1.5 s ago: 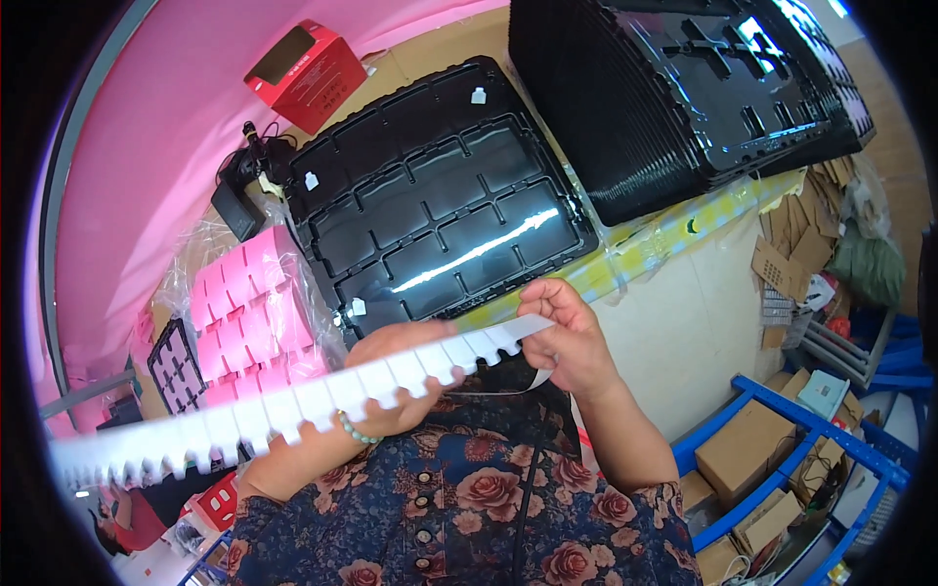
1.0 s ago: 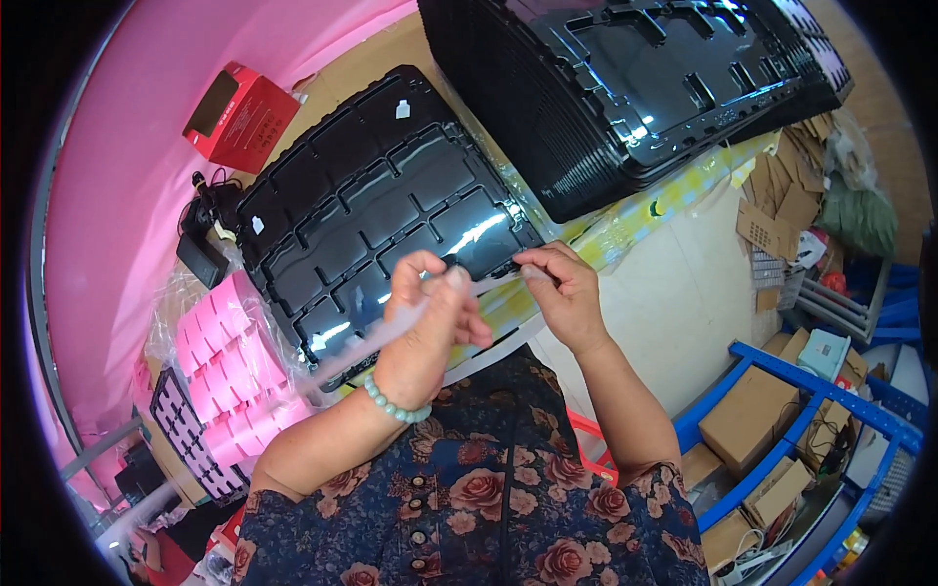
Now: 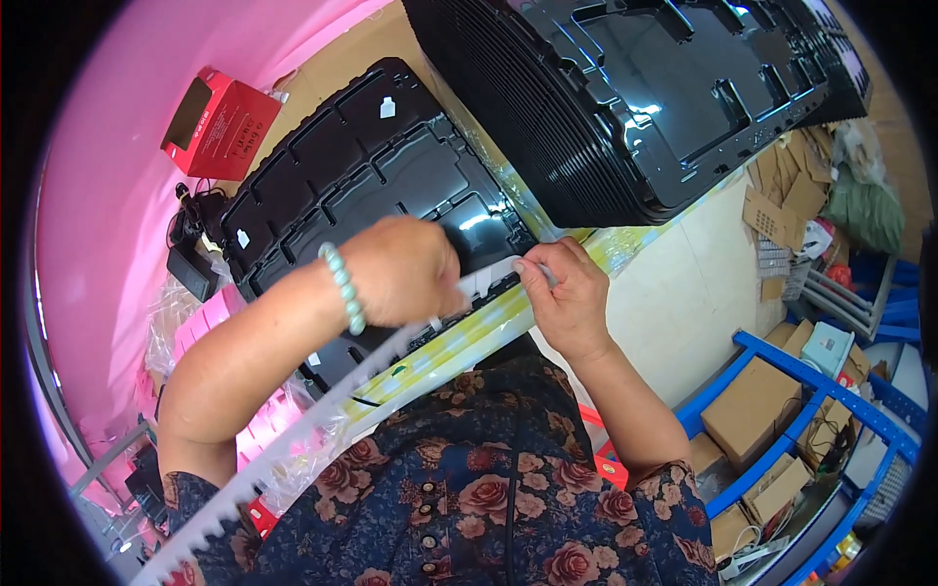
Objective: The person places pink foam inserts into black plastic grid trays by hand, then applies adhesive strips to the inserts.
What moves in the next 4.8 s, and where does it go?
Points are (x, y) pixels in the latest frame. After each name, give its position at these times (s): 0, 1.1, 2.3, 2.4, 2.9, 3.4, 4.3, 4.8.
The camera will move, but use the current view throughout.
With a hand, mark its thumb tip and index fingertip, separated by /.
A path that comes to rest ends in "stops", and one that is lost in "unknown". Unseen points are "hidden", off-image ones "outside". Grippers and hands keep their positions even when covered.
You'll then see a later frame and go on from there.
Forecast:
long white strip of adhesive tabs: (337, 396) (294, 384) (286, 356) (279, 369) (285, 373) (273, 423) (267, 373) (147, 527)
left hand: (460, 302)/(434, 293) (442, 225)/(437, 213) (450, 239)/(434, 250) (444, 252)/(428, 259) (457, 238)/(434, 222) (460, 238)/(445, 218) (384, 313)/(344, 303) (170, 531)/(183, 528)
right hand: (523, 265)/(531, 261) (507, 269)/(496, 239) (526, 307)/(501, 291) (508, 326)/(483, 313) (501, 294)/(492, 255) (497, 299)/(490, 257) (439, 392)/(418, 340) (468, 240)/(458, 214)

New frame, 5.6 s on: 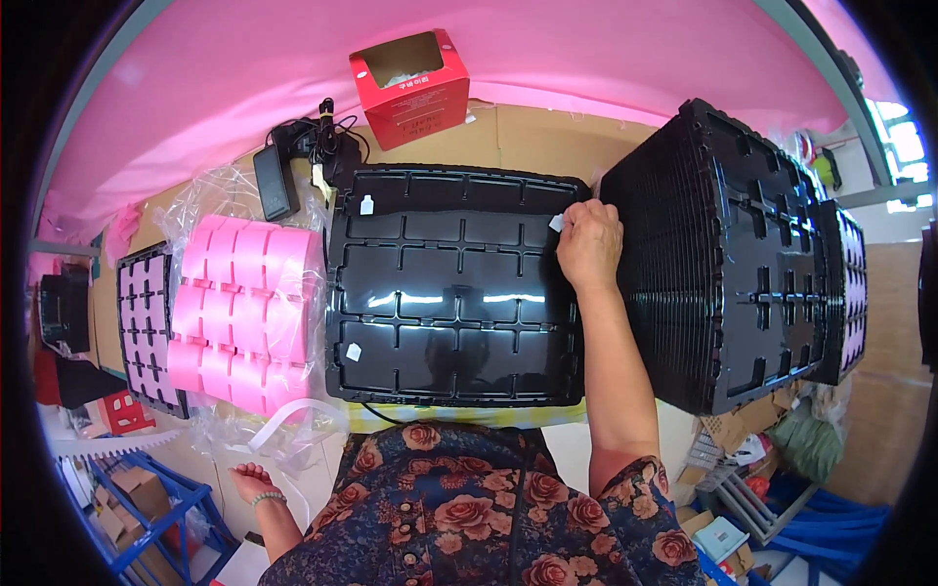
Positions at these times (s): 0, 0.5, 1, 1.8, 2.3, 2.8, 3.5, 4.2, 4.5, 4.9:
small white backing paper: (557, 223) (553, 235) (385, 327) (318, 329) (315, 321) (347, 333) (305, 369) (387, 67) hidden hidden
small white backing paper: (366, 205) (366, 205) (366, 205) (369, 212) (369, 211) (348, 329) (302, 370) (377, 68) hidden hidden
small white backing paper: (353, 352) (353, 352) (353, 352) (353, 352) (353, 352) (350, 374) (345, 407) (405, 61) (382, 80) hidden
left hand: (228, 465)/(242, 465) (222, 395)/(243, 411) (384, 332)/(394, 328) (313, 329)/(325, 321) (309, 320)/(322, 312) (339, 327)/(359, 324) (298, 372)/(309, 375) (379, 73)/(366, 42) (246, 142)/(250, 149) (191, 261)/(181, 262)
right hand: (571, 223)/(568, 221) (565, 236)/(563, 231) (389, 318)/(389, 315) (382, 211)/(374, 203) (382, 207)/(375, 200) (351, 324)/(347, 318) (359, 396)/(359, 393) (415, 66)/(408, 60) (388, 69)/(393, 66) (304, 253)/(322, 236)

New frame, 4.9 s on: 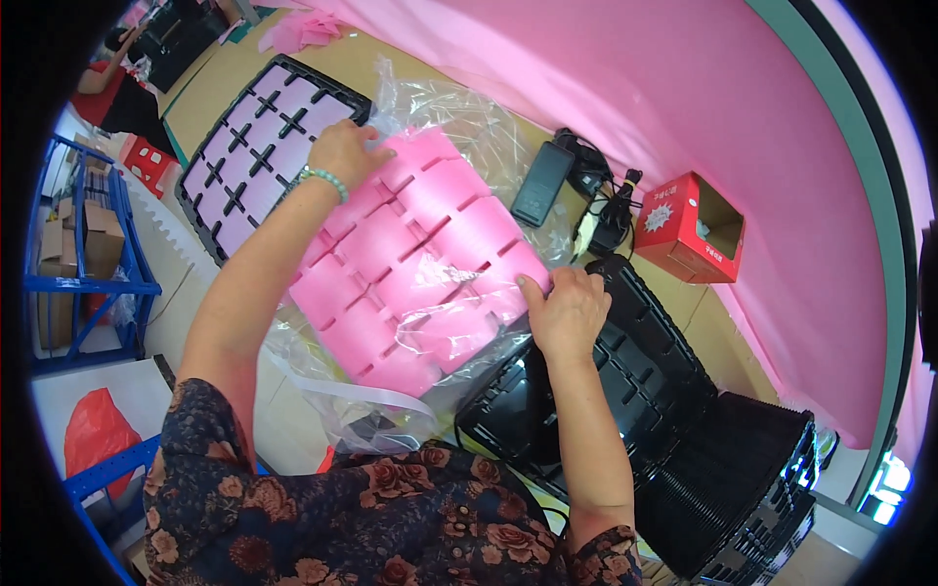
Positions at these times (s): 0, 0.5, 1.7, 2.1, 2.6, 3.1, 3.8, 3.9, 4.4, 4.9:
pink slotted foam sheet: (413, 264) (407, 257) (407, 257) (397, 240) (498, 328) (626, 524) (597, 449) (595, 437) (602, 411) (605, 405)
left hand: (388, 153)/(370, 139) (388, 156)/(382, 150) (369, 134)/(373, 121) (317, 107)/(317, 97) (116, 151)/(141, 90) (595, 531)/(608, 521) (559, 374)/(564, 367) (569, 353)/(572, 347) (596, 310)/(595, 300) (600, 299)/(595, 290)
right hand: (531, 283)/(555, 283) (545, 287)/(550, 278) (525, 277)/(533, 271) (532, 278)/(544, 269) (715, 429)/(730, 406) (715, 585)/(723, 575) (687, 480)/(694, 473) (689, 457)/(696, 450) (699, 406)/(701, 405) (701, 398)/(704, 397)

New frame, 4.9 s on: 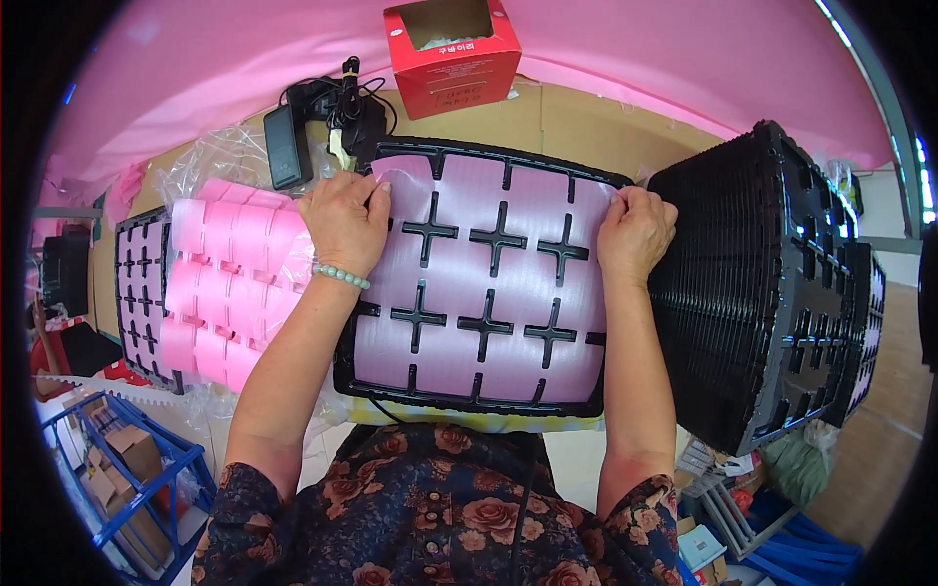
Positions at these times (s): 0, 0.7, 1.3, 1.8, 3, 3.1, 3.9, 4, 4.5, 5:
black plastic grid tray: (490, 278) (490, 278) (490, 278) (490, 278) (490, 278) (490, 278) (486, 280) (475, 284) (280, 274) (123, 290)
pink slotted foam sheet: (491, 281) (488, 281) (491, 279) (490, 279) (494, 276) (494, 277) (487, 275) (480, 277) (295, 258) (121, 289)
left hand: (382, 189)/(376, 184) (383, 183)/(372, 177) (453, 263)/(434, 190) (444, 264)/(421, 192) (398, 406)/(394, 351) (400, 406)/(395, 350) (301, 271)/(324, 263) (287, 273)/(322, 258) (100, 282)/(149, 240) (62, 330)/(78, 320)
right hand: (619, 201)/(621, 198) (614, 201)/(619, 197) (566, 245)/(594, 213) (542, 253)/(588, 213) (542, 418)/(574, 365) (540, 420)/(571, 368) (647, 304)/(634, 291) (652, 305)/(637, 290) (526, 273)/(491, 237) (135, 257)/(151, 274)

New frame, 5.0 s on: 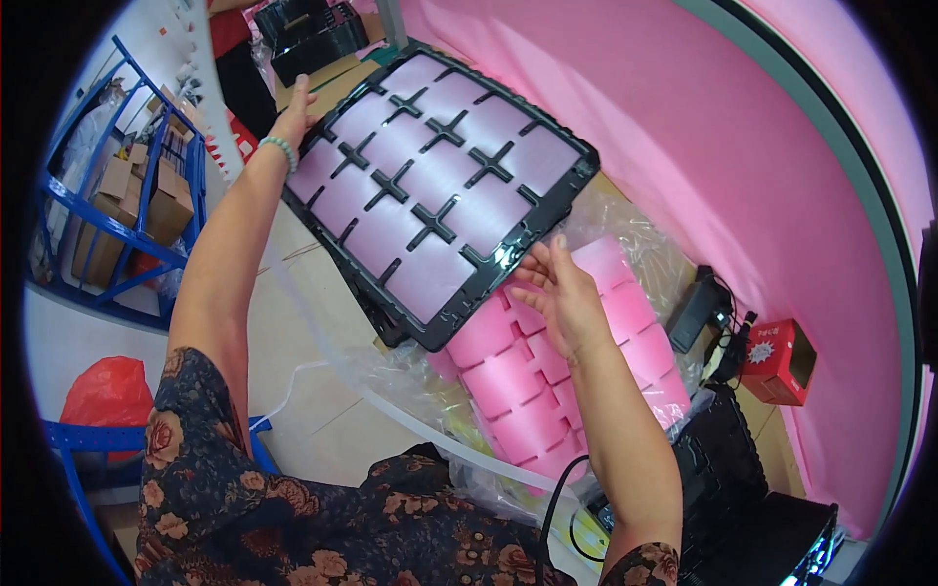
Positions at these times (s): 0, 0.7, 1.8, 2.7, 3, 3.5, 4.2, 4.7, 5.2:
long white strip of adhesive tabs: (227, 146) (227, 146) (438, 311) (666, 402) (510, 372) (581, 250) (531, 279) (520, 298) (577, 300)
black plastic grid tray: (437, 183) (434, 214) (466, 245) stops
pink slotted foam sheet: (437, 179) (436, 217) (489, 265) stops
small white adhesive tab: hidden hidden hidden hidden hidden (657, 499) (711, 426) stops
left hand: (300, 76)/(311, 97) (303, 265)/(328, 266) (438, 529)/(446, 523) (734, 436)/(731, 411) (678, 491)/(676, 484) (670, 458)/(669, 453) (662, 439)/(661, 435) (666, 442)/(665, 439) (697, 452)/(695, 449)
right hand: (561, 234)/(526, 249) (517, 119)/(534, 151) (528, 502)/(508, 482) (658, 519)/(651, 493) (662, 522)/(650, 506) (655, 496)/(652, 490) (715, 426)/(716, 424) (707, 433)/(709, 419) (688, 489)/(684, 480)

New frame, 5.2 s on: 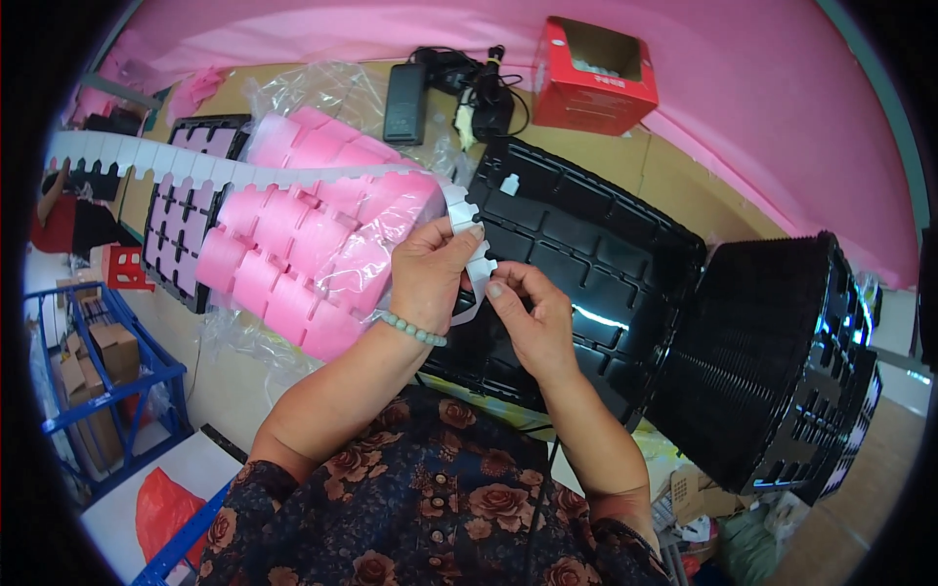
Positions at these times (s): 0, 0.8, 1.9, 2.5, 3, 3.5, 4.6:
long white strip of adhesive tabs: (278, 176) (320, 181) (232, 224) (198, 258) (219, 231) (284, 232) (198, 323)
small white adhesive tab: (484, 274) (670, 267) stops
small white adhesive tab: hidden hidden (457, 336) (455, 328) (457, 325) hidden (445, 317)
small white adhesive tab: hidden hidden hidden hidden hidden (482, 367) (625, 385)
left hand: (474, 231)/(476, 229) (485, 248)/(487, 245) (436, 299)/(447, 301) (307, 361)/(326, 362) (386, 330)/(400, 328) (474, 358)/(478, 371) (200, 370)/(211, 373)
right hand: (489, 286)/(491, 275) (679, 271)/(682, 265) (464, 334)/(467, 327) (463, 329)/(465, 329) (476, 361)/(460, 338) (487, 374)/(493, 362) (632, 393)/(640, 383)

